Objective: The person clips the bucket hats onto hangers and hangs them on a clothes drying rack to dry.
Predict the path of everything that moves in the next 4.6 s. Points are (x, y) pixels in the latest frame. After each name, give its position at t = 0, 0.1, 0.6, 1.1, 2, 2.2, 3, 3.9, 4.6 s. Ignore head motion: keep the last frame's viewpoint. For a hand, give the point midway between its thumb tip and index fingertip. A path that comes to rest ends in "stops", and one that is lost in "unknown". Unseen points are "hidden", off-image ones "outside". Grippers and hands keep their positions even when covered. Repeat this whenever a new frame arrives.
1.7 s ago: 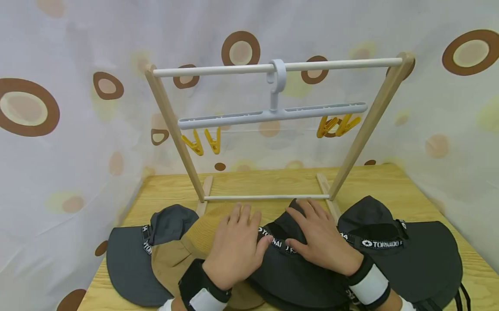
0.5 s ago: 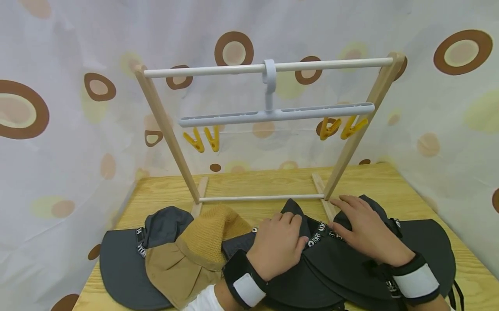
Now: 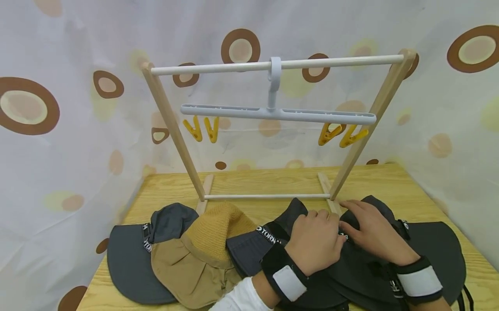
black wide-brim bucket hat: (405, 246) (405, 246) (405, 246) (405, 246) (405, 246) (364, 242) (364, 241) (371, 235) (371, 253)
left hand: (340, 228) (342, 228) (342, 225) (343, 232) (358, 229) (360, 227) (359, 221) (383, 202) (376, 210)
right hand: (341, 210) (342, 210) (356, 210) (378, 205) (386, 212) (388, 210) (393, 206) (422, 191) (401, 190)

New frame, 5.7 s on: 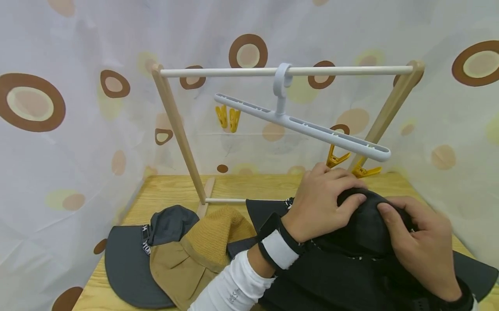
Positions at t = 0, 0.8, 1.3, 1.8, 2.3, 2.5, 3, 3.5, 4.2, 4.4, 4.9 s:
black wide-brim bucket hat: (366, 255) (351, 243) (342, 240) (342, 210) (344, 221) (344, 222) (343, 220) (357, 216) (351, 223) stops
pale blue hanger with yellow clips: (281, 119) (281, 119) (280, 119) (278, 121) (278, 120) (281, 120) (286, 118) (284, 122) (287, 120) (290, 120) (292, 121)
left hand: (367, 190) (338, 191) (332, 189) (344, 158) (349, 172) (350, 175) (348, 168) (351, 157) (355, 174) (357, 175) (359, 176)
right hand: (379, 202) (367, 165) (370, 161) (377, 159) (370, 155) (369, 155) (378, 154) (379, 152) (375, 149) (378, 150) (385, 148)

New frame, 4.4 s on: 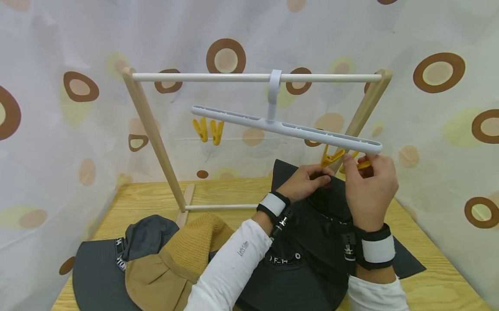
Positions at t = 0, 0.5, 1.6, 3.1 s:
black wide-brim bucket hat: (334, 223) (334, 223) (339, 230) (340, 232)
right hand: (354, 153) (360, 152) (353, 154) (352, 163)

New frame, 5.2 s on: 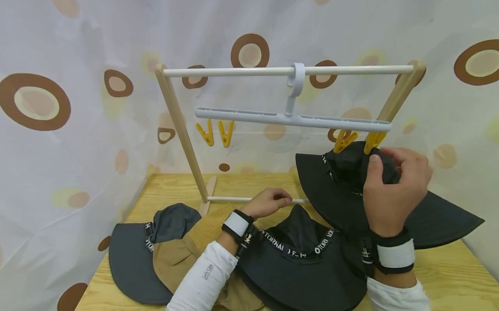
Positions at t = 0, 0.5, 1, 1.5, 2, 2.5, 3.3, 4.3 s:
black wide-brim bucket hat: (302, 257) (302, 257) (302, 257) (302, 257) (302, 257) (303, 255) (311, 263) (321, 261)
left hand: (295, 198) (292, 199) (292, 204) (291, 208) (291, 212) (294, 214) (307, 217) (320, 209)
right hand: (381, 151) (325, 174) (311, 185) (307, 194) (308, 201) (306, 208) (311, 216) (336, 207)

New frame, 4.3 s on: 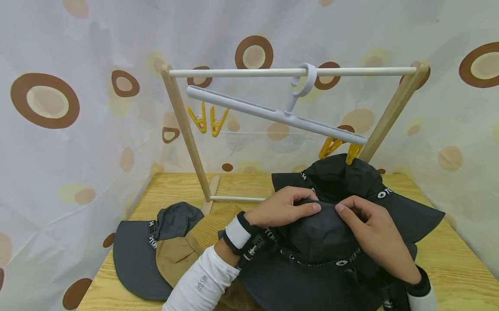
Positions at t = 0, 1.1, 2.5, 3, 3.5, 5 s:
black wide-brim bucket hat: (321, 259) (317, 253) (301, 227) (301, 219) (308, 217) (315, 212)
left hand: (321, 209) (311, 189) (294, 182) (292, 180) (303, 180) (318, 166)
right hand: (336, 207) (326, 199) (327, 151) (327, 148) (330, 151) (332, 148)

